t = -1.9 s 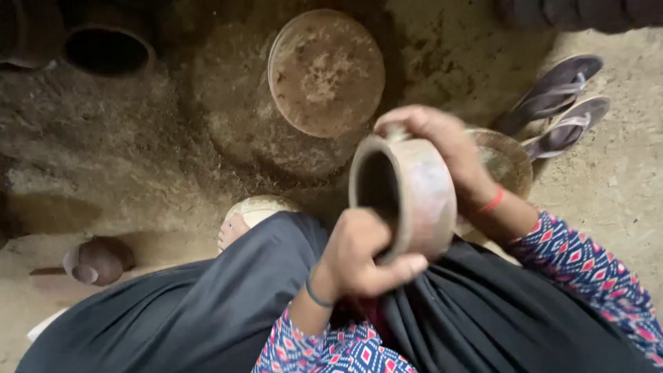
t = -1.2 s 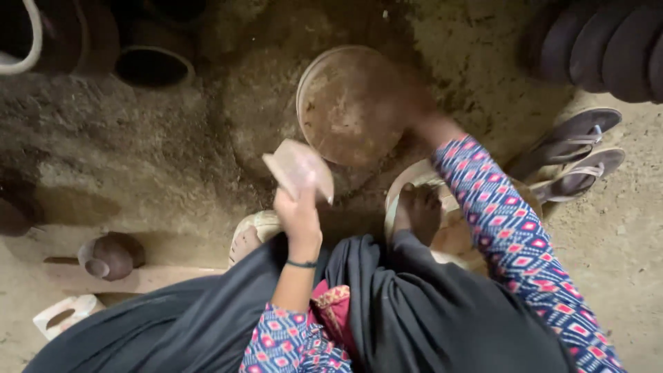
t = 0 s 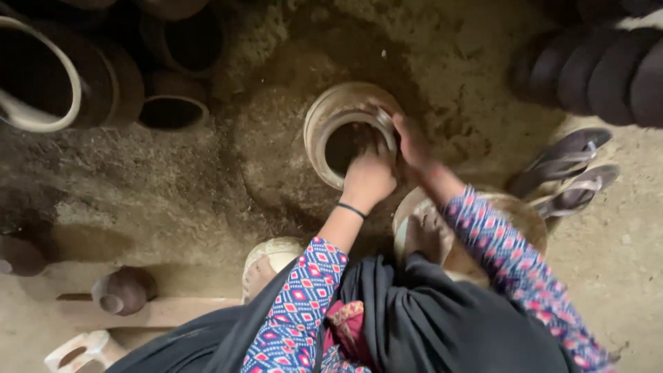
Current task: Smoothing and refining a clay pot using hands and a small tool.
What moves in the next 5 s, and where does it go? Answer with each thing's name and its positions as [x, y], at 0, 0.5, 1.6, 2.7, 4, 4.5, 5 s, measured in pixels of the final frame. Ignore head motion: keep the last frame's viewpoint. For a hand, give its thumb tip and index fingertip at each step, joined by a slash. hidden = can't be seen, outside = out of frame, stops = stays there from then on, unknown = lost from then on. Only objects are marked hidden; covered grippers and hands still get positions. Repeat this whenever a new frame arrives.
smooth wide-mouthed clay pot: [354, 148] [350, 160] [352, 176] [364, 156] [364, 146] [342, 128] [345, 137]
small ring-shaped scraping tool: [385, 120] hidden hidden hidden [383, 109] [371, 192] [416, 177]
left hand: [389, 166]/[382, 147] [380, 182]/[392, 164] [384, 197]/[395, 175] [389, 188]/[387, 182] [339, 128]/[339, 103] [335, 147]/[306, 140] [358, 108]/[346, 109]
right hand: [401, 109]/[375, 99] [354, 73]/[332, 75] [351, 109]/[330, 109] [344, 181]/[327, 178] [378, 128]/[371, 91] [366, 200]/[377, 180] [430, 172]/[409, 164]

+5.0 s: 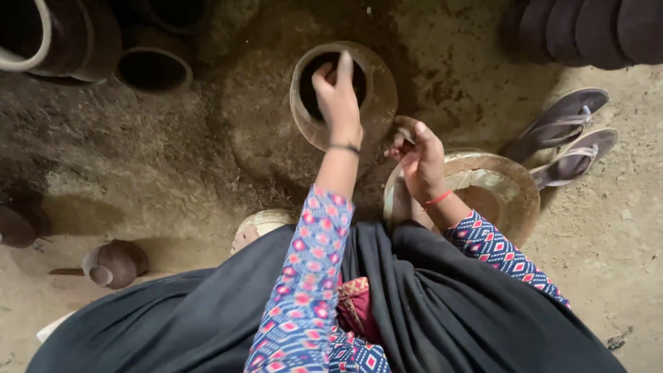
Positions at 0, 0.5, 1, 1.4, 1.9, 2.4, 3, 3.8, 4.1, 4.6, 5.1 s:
smooth wide-mouthed clay pot: [331, 91] [425, 148] [418, 295] [387, 302] [378, 315] [390, 271] [353, 289] [364, 270] [373, 277] [372, 266] [398, 211]
small ring-shaped scraping tool: [405, 133] [489, 93] [432, 248] [411, 263] [371, 290] [432, 201] [343, 270] [429, 215] [439, 175] [440, 219] [423, 132]
left hand: [345, 57]/[333, 62] [379, 145]/[399, 150] [365, 250]/[360, 279] [329, 269]/[361, 261] [317, 285]/[374, 284] [305, 234]/[369, 256] [290, 265]/[371, 227] [241, 272]/[325, 242] [268, 246]/[327, 255] [296, 230]/[336, 243] [306, 199]/[362, 199]
right hand: [419, 126]/[398, 120] [526, 103]/[492, 74] [429, 295]/[390, 234] [405, 304]/[381, 253] [370, 329]/[341, 282] [453, 194]/[406, 184] [340, 307]/[305, 250] [436, 253]/[408, 201] [475, 196]/[432, 145] [457, 253]/[432, 181] [450, 114]/[393, 127]

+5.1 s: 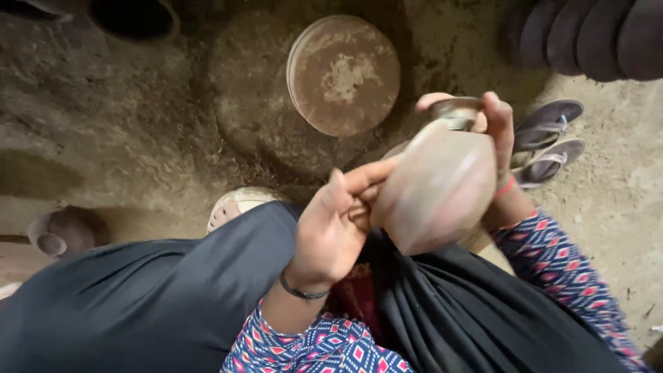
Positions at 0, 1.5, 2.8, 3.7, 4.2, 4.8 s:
smooth wide-mouthed clay pot: [435, 189] [356, 102] [371, 118] [356, 94] [348, 104] [191, 30]
small ring-shaped scraping tool: [457, 111] [440, 89] [350, 114] [370, 55] [392, 88] [357, 179]
left hand: [349, 166]/[406, 171] [394, 135]/[387, 128] [396, 148]/[396, 143] [343, 78]/[319, 51] [324, 89]/[312, 74] [204, 47]/[154, 16]
right hand: [492, 92]/[421, 105] [468, 79]/[424, 76] [355, 134]/[326, 123] [363, 68]/[367, 38] [377, 104]/[384, 66] [353, 198]/[349, 164]

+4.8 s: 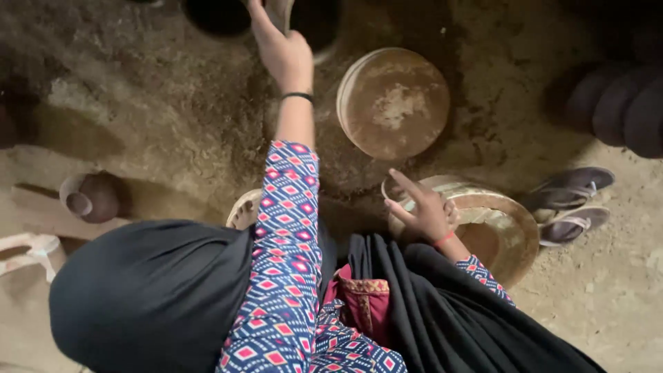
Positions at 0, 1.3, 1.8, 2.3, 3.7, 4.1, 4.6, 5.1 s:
small ring-shaped scraping tool: [397, 189] [512, 246] [495, 26] hidden [519, 201] [515, 214] [483, 150] [517, 233]
left hand: [286, 31]/outside outside [184, 134]/[187, 134] [331, 172]/[341, 172] [387, 172]/[421, 160] [452, 248]/[471, 220] [458, 254]/[464, 183] [372, 178]/[422, 174]
right hand: [388, 206]/[393, 172] [454, 197]/[465, 197] [474, 42]/[505, 3] unknown

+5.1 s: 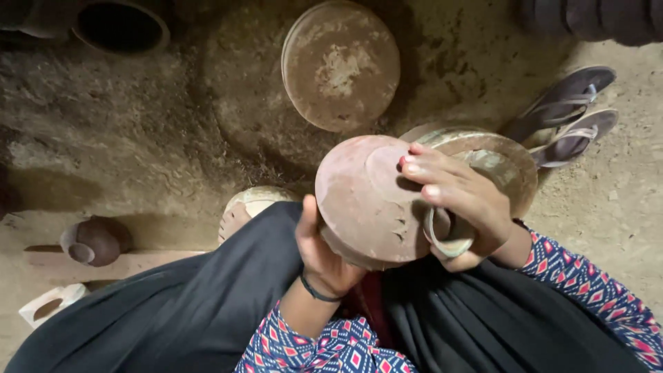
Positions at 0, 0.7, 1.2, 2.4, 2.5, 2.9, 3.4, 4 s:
cracked clay pot with rough rim: [377, 202] [375, 195] [385, 200] [370, 195] [361, 184] [383, 203] [391, 213] [385, 179]
small ring-shaped scraping tool: [450, 230] [429, 146] [462, 237] [403, 138] [419, 153] [454, 231] [451, 209] [457, 128]
left hand: [306, 195]/[364, 170] [385, 253]/[386, 172] [315, 191]/[370, 168] [388, 251]/[397, 192] [316, 213]/[355, 164] [327, 221]/[386, 178] [435, 283]/[439, 225] [326, 180]/[357, 155]
right hand: [440, 248]/[428, 187] [444, 173]/[409, 124] [464, 253]/[440, 194] [404, 156]/[378, 108] [420, 175]/[396, 117] [455, 246]/[434, 187] [468, 227]/[428, 170] [454, 145]/[450, 93]

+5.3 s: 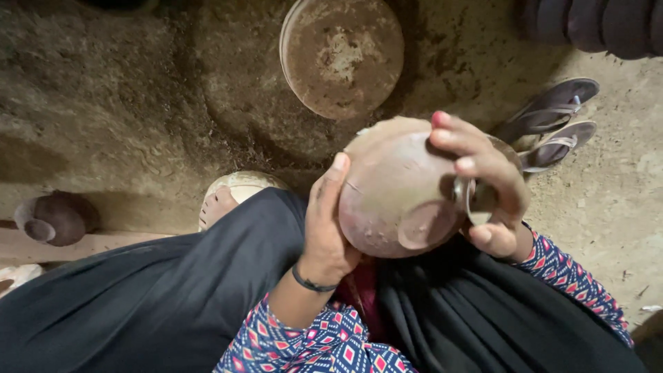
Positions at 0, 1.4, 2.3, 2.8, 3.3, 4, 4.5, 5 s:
cracked clay pot with rough rim: [401, 188] [389, 178] [370, 168] [392, 189] [395, 183] [385, 166] [379, 155] [391, 168]
small ring-shaped scraping tool: [477, 199] [428, 211] [445, 212] [427, 209] [410, 210] [462, 200] [415, 192] [427, 201]
left hand: [334, 161]/[374, 145] [321, 151]/[358, 135] [295, 151]/[331, 131] [368, 186]/[371, 209] [370, 191]/[372, 217] [344, 172]/[352, 197] [345, 177]/[359, 196] [334, 172]/[347, 202]
right hand: [477, 229]/[458, 161] [400, 244]/[435, 157] [424, 216]/[444, 158] [401, 242]/[438, 162] [383, 221]/[402, 161] [428, 226]/[441, 157] [402, 209]/[408, 146] [402, 214]/[424, 146]

